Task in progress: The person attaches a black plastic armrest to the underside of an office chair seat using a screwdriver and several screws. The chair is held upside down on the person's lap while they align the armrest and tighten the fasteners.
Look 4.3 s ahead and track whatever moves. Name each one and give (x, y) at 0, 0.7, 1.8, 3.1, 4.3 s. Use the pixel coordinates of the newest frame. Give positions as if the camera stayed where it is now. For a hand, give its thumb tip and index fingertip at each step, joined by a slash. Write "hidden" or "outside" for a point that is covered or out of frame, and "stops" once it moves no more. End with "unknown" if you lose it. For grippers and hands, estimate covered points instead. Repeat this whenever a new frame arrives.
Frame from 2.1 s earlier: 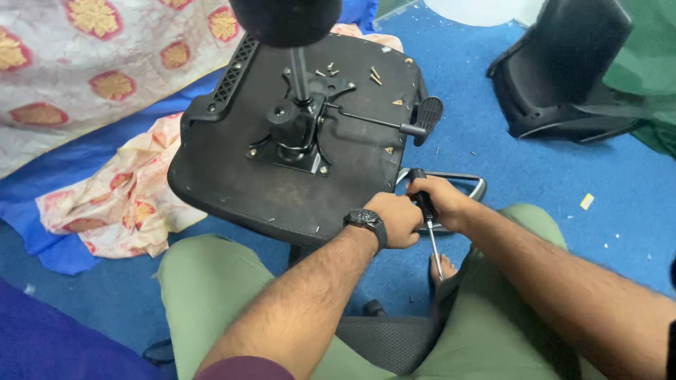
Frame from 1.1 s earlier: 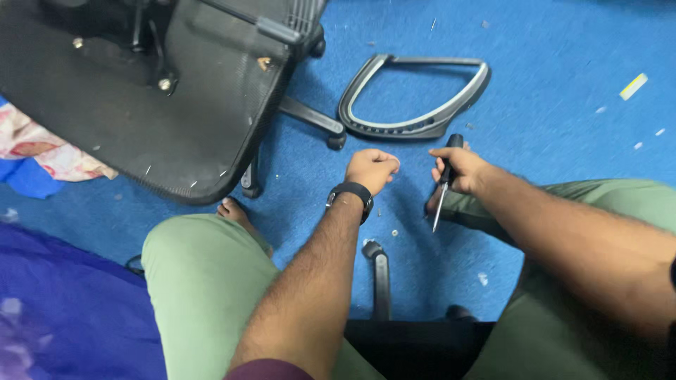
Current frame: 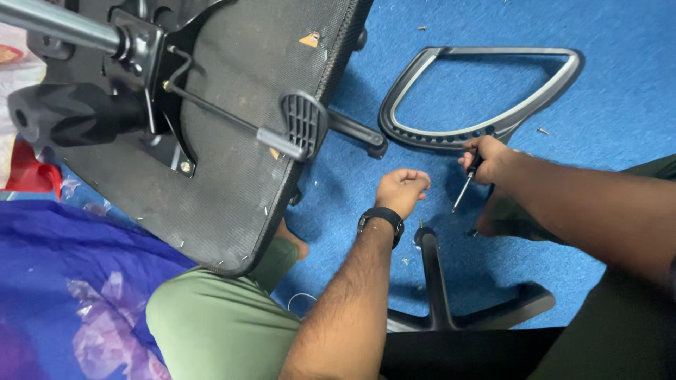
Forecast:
black-handled screwdriver: (471, 173) (449, 156) (463, 149) (462, 77) outside
black plastic loop armrest: (477, 96) (461, 85) (452, 98) (362, 2) outside
left hand: (426, 179)/(428, 177) (407, 176)/(408, 176) (411, 161)/(410, 165) (334, 184)/(290, 135) (268, 149)/(258, 137)
right hand: (467, 143)/(466, 150) (453, 126)/(448, 135) (481, 119)/(491, 120) (456, 38)/(458, 42) outside

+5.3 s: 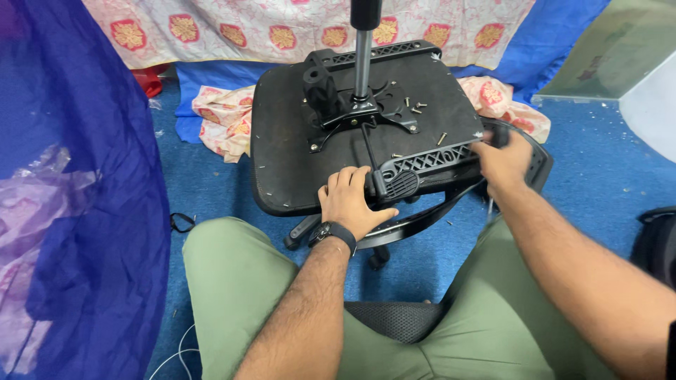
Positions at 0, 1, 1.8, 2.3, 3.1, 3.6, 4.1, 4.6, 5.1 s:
black-handled screwdriver: (495, 164) (399, 142) (529, 169) (517, 182) (516, 186) (492, 182) (433, 162) (384, 170) (380, 166)
black plastic loop armrest: (431, 188) (429, 194) (434, 187) (436, 184) (434, 193) (424, 195) (423, 204) stops
long metal screw: hidden hidden (514, 148) (513, 161) (513, 167) (462, 167) (403, 166) (375, 181) (373, 171)
left hand: (393, 216)/(368, 170) (385, 218)/(369, 176) (379, 215)/(366, 175) (376, 218)/(363, 175) (370, 222)/(356, 172) (374, 220)/(358, 174) (373, 223)/(360, 181) (373, 220)/(359, 176) (368, 181)/(368, 159)
right hand: (471, 145)/(484, 139) (391, 160)/(395, 139) (517, 137)/(522, 135) (520, 151)/(522, 148) (517, 158)/(522, 156) (481, 145)/(483, 144) (404, 164)/(405, 157) (374, 179)/(378, 168) (372, 175)/(377, 166)

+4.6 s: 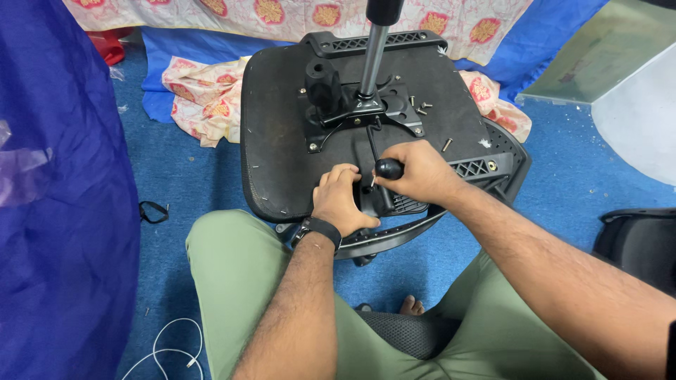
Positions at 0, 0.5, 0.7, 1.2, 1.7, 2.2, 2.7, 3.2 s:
black-handled screwdriver: (389, 172) (384, 167) (388, 168) (431, 147) (449, 158) (461, 154) (460, 146) (423, 149)
black plastic loop armrest: (433, 203) (431, 207) (431, 206) (426, 205) (429, 204) (428, 205) (428, 201) (402, 205)
left hand: (374, 224)/(360, 176) (371, 183)/(370, 159) (373, 178)/(373, 164) (368, 188)/(365, 181) (373, 196)/(368, 189) (373, 193)/(373, 189) (377, 191)/(373, 183) (366, 196)/(367, 188)
right hand: (378, 182)/(382, 170) (376, 177)/(381, 167) (383, 180)/(375, 170) (416, 164)/(415, 155) (431, 174)/(428, 163) (433, 160)/(431, 153) (450, 136)/(433, 99) (410, 143)/(413, 89)

